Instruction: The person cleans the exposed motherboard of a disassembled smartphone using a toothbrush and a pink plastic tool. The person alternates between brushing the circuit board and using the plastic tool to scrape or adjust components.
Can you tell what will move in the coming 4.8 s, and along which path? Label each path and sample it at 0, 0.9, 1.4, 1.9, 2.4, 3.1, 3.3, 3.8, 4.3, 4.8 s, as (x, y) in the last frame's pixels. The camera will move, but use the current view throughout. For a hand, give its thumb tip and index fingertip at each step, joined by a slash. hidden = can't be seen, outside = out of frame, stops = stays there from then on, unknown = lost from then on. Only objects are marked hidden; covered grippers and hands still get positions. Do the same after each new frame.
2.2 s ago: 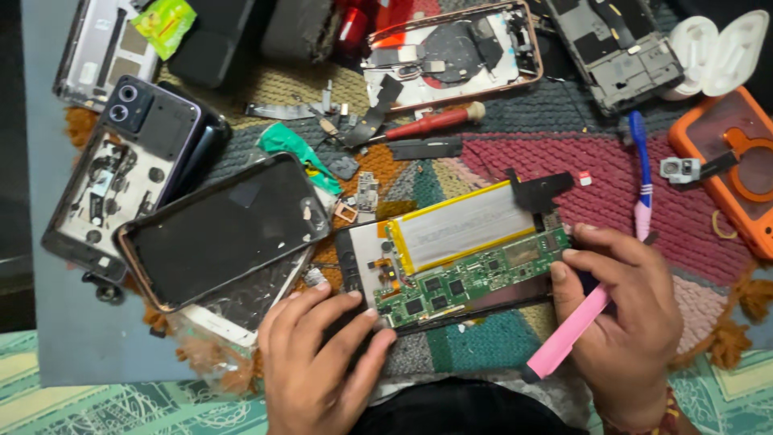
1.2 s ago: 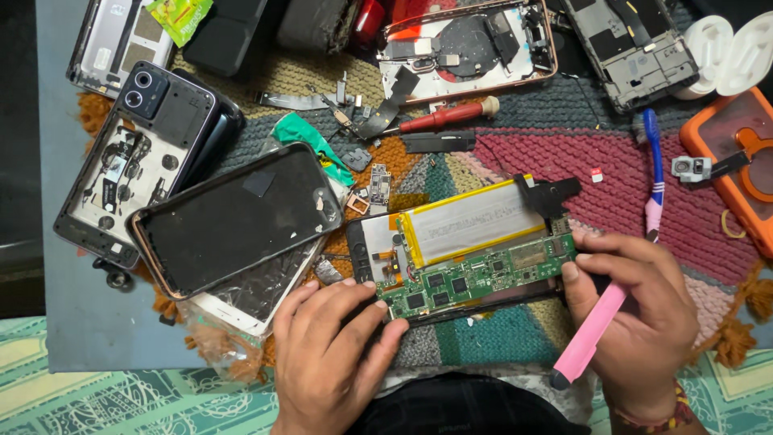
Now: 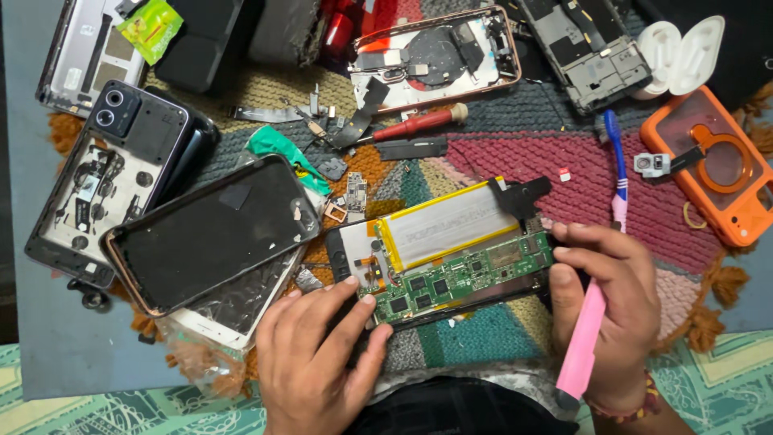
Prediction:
pink plastic utility knife: (582, 342) (672, 359) (621, 355) (614, 356) (609, 352) (728, 314) (660, 225) (592, 212) stops
blue and pink toothbrush: (620, 181) (620, 181) (620, 181) (620, 181) (620, 181) (620, 181) (620, 181) (647, 186) (570, 274) (566, 284)
left hand: (384, 328)/(367, 300) (510, 343)/(506, 304) (519, 335)/(514, 289) (520, 335)/(514, 288) (521, 335)/(515, 288) (517, 333)/(512, 290) (516, 335)/(512, 292) stops
right hand: (555, 262)/(562, 254) (654, 301)/(602, 266) (551, 291)/(572, 285) (538, 300)/(554, 291) (538, 297)/(554, 282) (636, 301)/(617, 274) (609, 273)/(639, 228) (636, 241)/(666, 210) (611, 311)/(603, 276) (606, 311)/(594, 279)

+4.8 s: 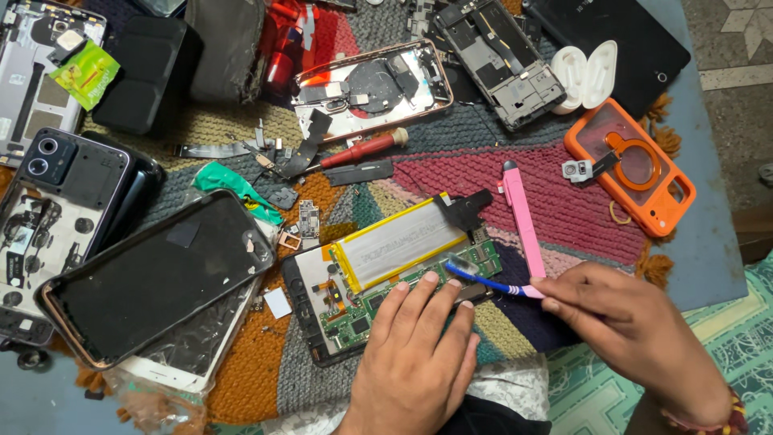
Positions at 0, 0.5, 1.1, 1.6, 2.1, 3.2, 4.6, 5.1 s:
blue and pink toothbrush: (515, 290) (511, 286) (512, 286) (520, 282) (512, 285) (476, 295) stops
right hand: (551, 310)/(537, 283) (552, 317)/(524, 282) (551, 316)/(522, 280) (555, 311)/(527, 279) (542, 311)/(512, 278) (523, 410)/(530, 393) (538, 360)/(533, 328) (540, 366)/(529, 334)

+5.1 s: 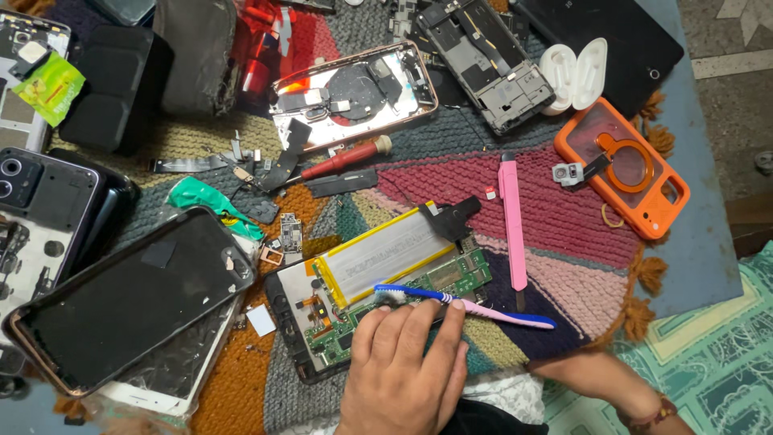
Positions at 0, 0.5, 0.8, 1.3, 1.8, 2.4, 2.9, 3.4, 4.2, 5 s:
blue and pink toothbrush: (464, 303) (464, 303) (464, 303) (464, 303) (464, 303) (461, 304) (532, 269) (512, 284) (504, 289) (510, 297)
right hand: (534, 366)/(523, 334) (530, 377)/(524, 343) (530, 371)/(522, 335) (530, 370)/(525, 344) (535, 394)/(539, 377) (498, 342)/(496, 311) (538, 305)/(532, 259) (543, 313)/(528, 285) (522, 310)/(514, 279) (547, 331)/(517, 300)

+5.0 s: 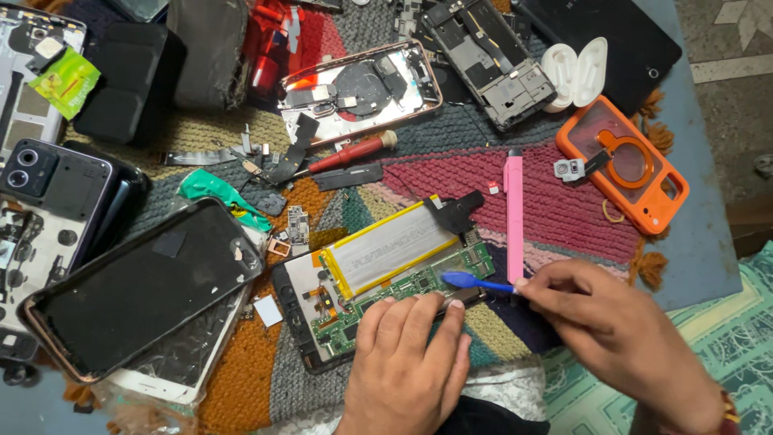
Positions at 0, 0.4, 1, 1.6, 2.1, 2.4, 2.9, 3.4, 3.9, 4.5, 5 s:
pink plastic utility knife: (515, 217) (515, 217) (515, 217) (515, 217) (515, 217) (515, 217) (515, 217) (515, 217) (515, 217) (515, 217) (504, 229)
blue and pink toothbrush: (512, 289) (499, 290) (512, 280) (511, 281) (518, 280) (511, 278) (510, 276) (507, 281) (508, 297) (585, 222) (585, 222)
right hand: (549, 322)/(519, 291) (541, 321)/(509, 287) (546, 312)/(518, 280) (546, 312)/(522, 279) (549, 309)/(519, 274) (544, 308)/(515, 275) (542, 305)/(515, 272) (541, 309)/(512, 274) (539, 318)/(514, 287) (539, 268)/(550, 234) (534, 289)/(530, 240)

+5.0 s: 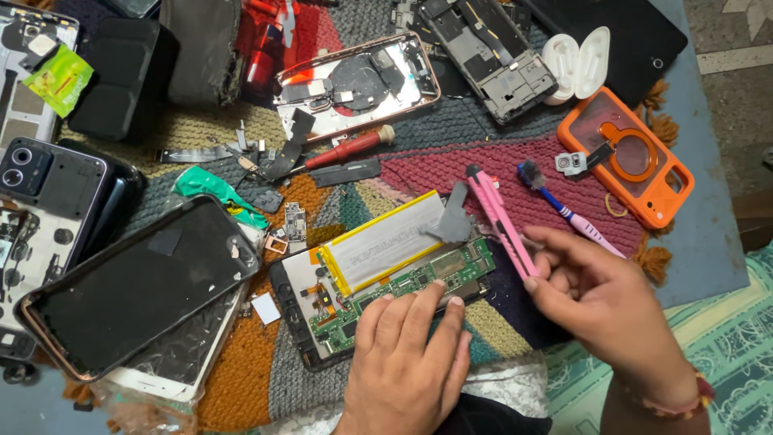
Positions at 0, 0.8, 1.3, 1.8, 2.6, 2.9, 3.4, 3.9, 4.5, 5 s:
pink plastic utility knife: (502, 226) (549, 345) (539, 348) (538, 348) (539, 347) (540, 347) (539, 346) (537, 348) stops
right hand: (533, 286)/(530, 237) (490, 310)/(509, 301) (483, 313)/(503, 306) (482, 314)/(501, 306) (481, 314)/(504, 304) (482, 314)/(503, 304) (482, 313)/(504, 303) (481, 314)/(502, 306) (478, 322)/(498, 310) (477, 320)/(498, 309)

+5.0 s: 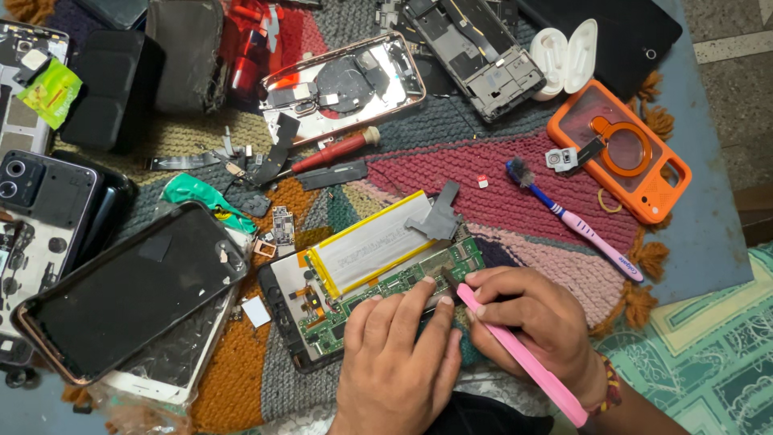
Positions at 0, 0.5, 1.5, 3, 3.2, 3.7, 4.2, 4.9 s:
right hand: (467, 319)/(485, 307) (467, 320)/(483, 310) (467, 320)/(480, 310) (461, 329)/(478, 316) (461, 329)/(477, 316) (459, 331)/(474, 318) (460, 336)/(468, 318) (461, 334)/(468, 316)

